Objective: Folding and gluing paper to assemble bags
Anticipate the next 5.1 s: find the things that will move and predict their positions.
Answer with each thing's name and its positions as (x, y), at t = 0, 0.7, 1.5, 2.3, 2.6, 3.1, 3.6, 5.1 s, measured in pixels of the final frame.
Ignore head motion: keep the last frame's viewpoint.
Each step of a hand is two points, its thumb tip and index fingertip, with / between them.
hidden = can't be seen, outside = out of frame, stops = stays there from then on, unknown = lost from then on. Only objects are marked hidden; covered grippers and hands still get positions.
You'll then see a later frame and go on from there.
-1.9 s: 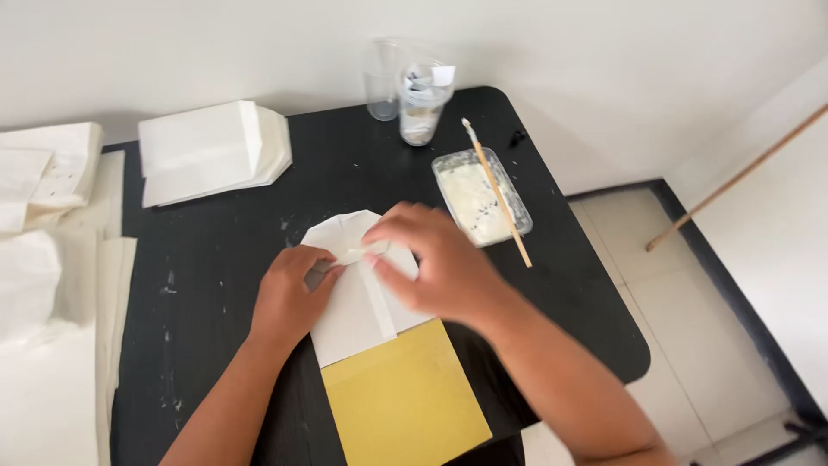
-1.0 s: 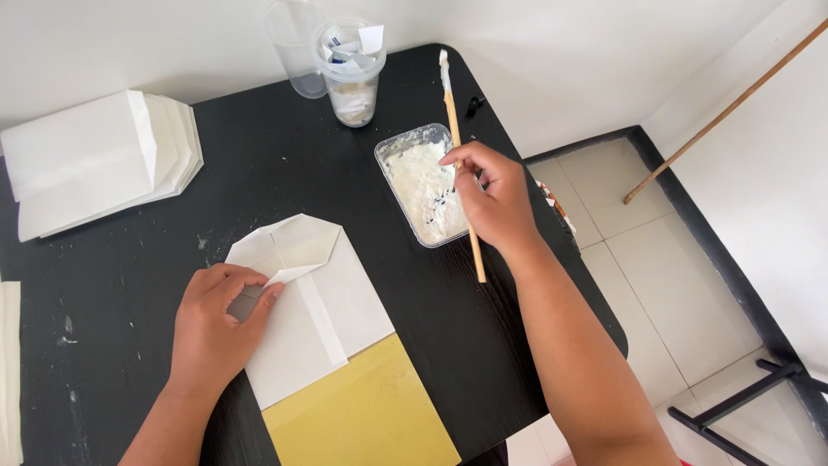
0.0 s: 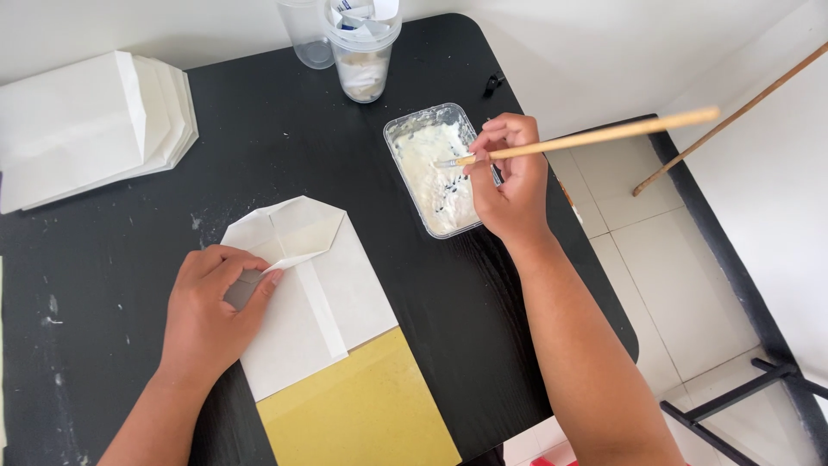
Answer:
long wooden glue brush: (569, 141) (547, 96) (551, 106) (561, 103) (555, 104) (533, 108) (561, 107) (339, 155)
white paper bag with yellow card insert: (312, 296) (313, 295) (310, 295) (311, 295) (311, 296) (311, 295) (311, 295) (286, 278)
left hand: (271, 271)/(266, 272) (277, 279)/(269, 268) (274, 279)/(269, 272) (276, 277)/(270, 272) (276, 279)/(270, 273) (276, 280)/(269, 274) (276, 279)/(270, 272) (249, 281)/(268, 273)
right hand: (477, 150)/(485, 133) (475, 147)/(481, 127) (477, 166)/(483, 138) (498, 150)/(501, 125) (494, 154)/(497, 127) (482, 157)/(482, 138) (494, 146)/(504, 129) (318, 168)/(332, 164)

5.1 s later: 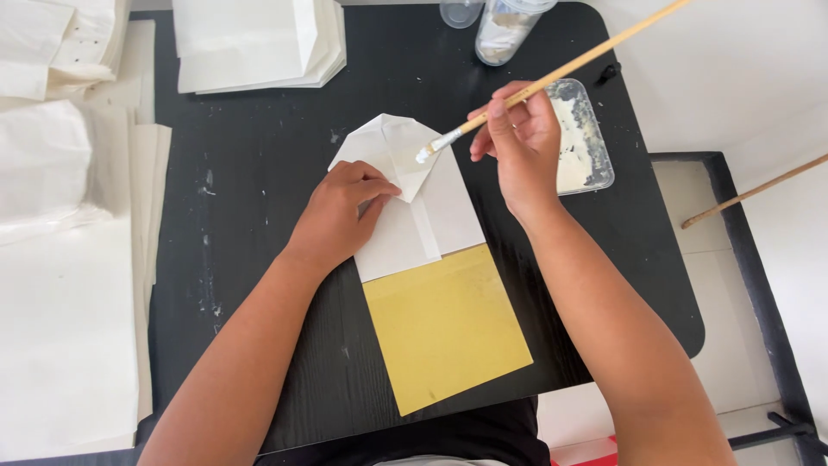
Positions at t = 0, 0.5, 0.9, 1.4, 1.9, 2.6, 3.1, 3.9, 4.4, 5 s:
long wooden glue brush: (554, 78) (493, 97) (498, 99) (494, 97) (480, 96) (477, 93) (473, 92) (475, 96) (487, 96) (481, 103)
left hand: (381, 196)/(399, 193) (375, 173)/(383, 175) (402, 207)/(406, 185) (407, 200)/(356, 142) (414, 199)/(344, 130) (413, 198)/(345, 130) (414, 198)/(345, 131) (414, 198)/(345, 132) (414, 198)/(346, 132) (412, 201)/(355, 136)
right hand: (494, 100)/(496, 102) (467, 101)/(464, 106) (466, 105)/(465, 108) (452, 109)/(455, 110) (416, 130)/(426, 127) (413, 126)/(425, 125) (418, 126)/(425, 123) (422, 134)/(426, 128) (424, 132)/(427, 124) (437, 149)/(435, 131)

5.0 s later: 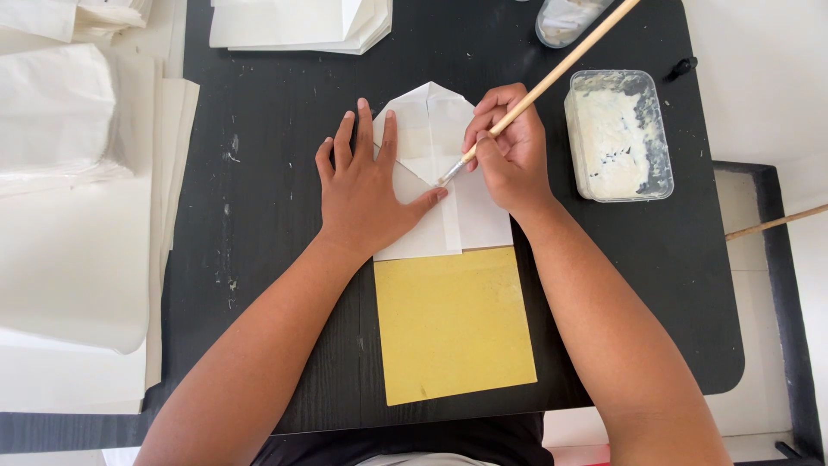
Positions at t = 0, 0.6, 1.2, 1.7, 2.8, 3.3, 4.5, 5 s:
long wooden glue brush: (540, 89) (534, 81) (537, 87) (527, 88) (560, 84) (551, 86) (551, 80) (565, 81)
left hand: (445, 190)/(391, 112) (445, 188)/(392, 114) (445, 191)/(394, 115) (447, 198)/(395, 118) (444, 204)/(419, 155) (437, 208)/(421, 161) stops
right hand: (481, 136)/(482, 116) (455, 125)/(459, 112) (488, 118)/(491, 103) (469, 123)/(474, 112) (485, 122)/(487, 110) (490, 128)/(493, 112) (488, 108)/(493, 102) (506, 101)/(514, 100)

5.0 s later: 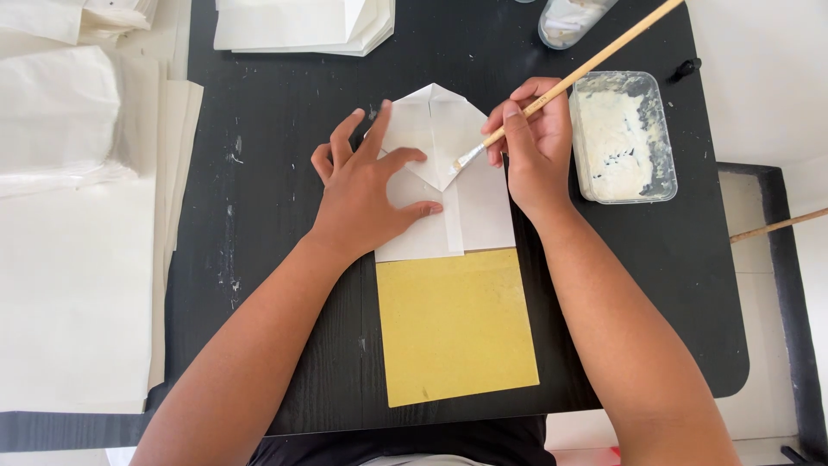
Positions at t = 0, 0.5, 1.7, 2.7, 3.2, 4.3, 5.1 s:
long wooden glue brush: (567, 83) (538, 90) (582, 83) (596, 72) (589, 73) (581, 77) (576, 86)
left hand: (439, 211)/(423, 167) (441, 210)/(439, 180) stops
right hand: (508, 104)/(516, 102) (484, 110)/(499, 112) (515, 104)/(525, 95) (514, 112)/(522, 89) (517, 110)/(522, 88) (514, 108)/(529, 94) (499, 125)/(510, 106)

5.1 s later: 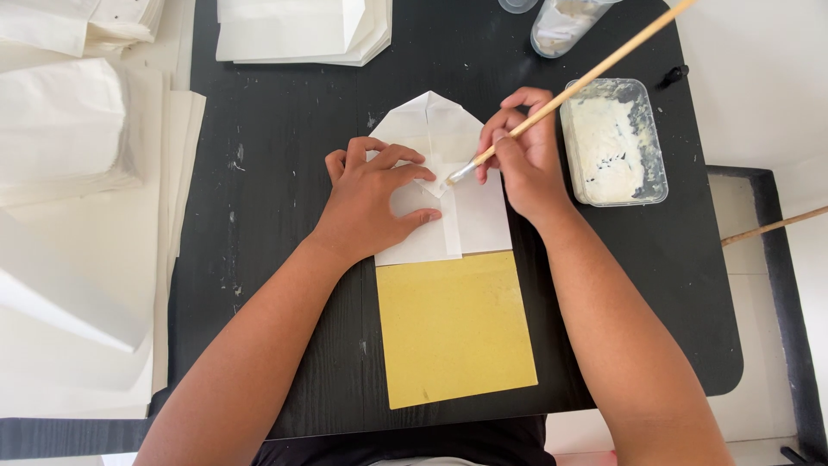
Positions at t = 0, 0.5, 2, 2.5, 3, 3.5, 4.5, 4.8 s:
long wooden glue brush: (569, 92) (558, 88) (548, 105) (547, 92) (558, 91) (631, 88) (668, 165) (627, 154)
white paper bag with yellow card insert: (439, 181) (438, 181) (439, 180) (439, 180) (438, 179) (438, 184) (457, 193) (455, 193)
left hand: (438, 214)/(433, 182) (438, 215)/(432, 183) (428, 214)/(420, 150) (439, 213)/(436, 181) (438, 216)/(434, 181) (431, 216)/(430, 179) (441, 203)/(436, 162) (442, 202)/(435, 161)
right hand: (496, 130)/(506, 112) (490, 116)/(507, 110) (468, 141)/(477, 119) (487, 125)/(498, 109) (491, 121)/(505, 109) (538, 106)/(540, 96) (679, 136)/(642, 141) (625, 141)/(602, 147)

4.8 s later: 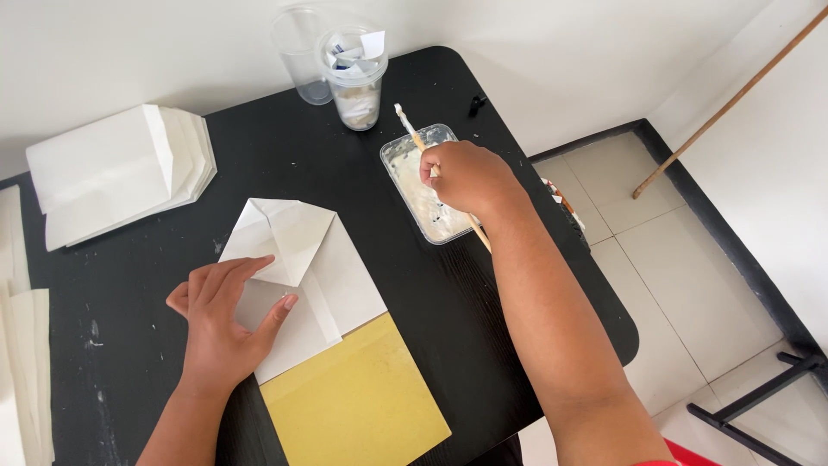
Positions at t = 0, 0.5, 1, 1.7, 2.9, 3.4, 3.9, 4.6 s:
left hand: (295, 299)/(273, 265) (288, 302)/(273, 261) (262, 302)/(263, 260) (262, 270)/(257, 242) (253, 288)/(252, 289) (243, 288)/(240, 256) (202, 274)/(189, 245) (172, 282)/(122, 253)
right hand: (443, 178)/(429, 189) (424, 181)/(429, 171) (317, 268)/(291, 249) (296, 248)/(280, 231) (291, 266)/(283, 251) (303, 260)/(290, 241) stops

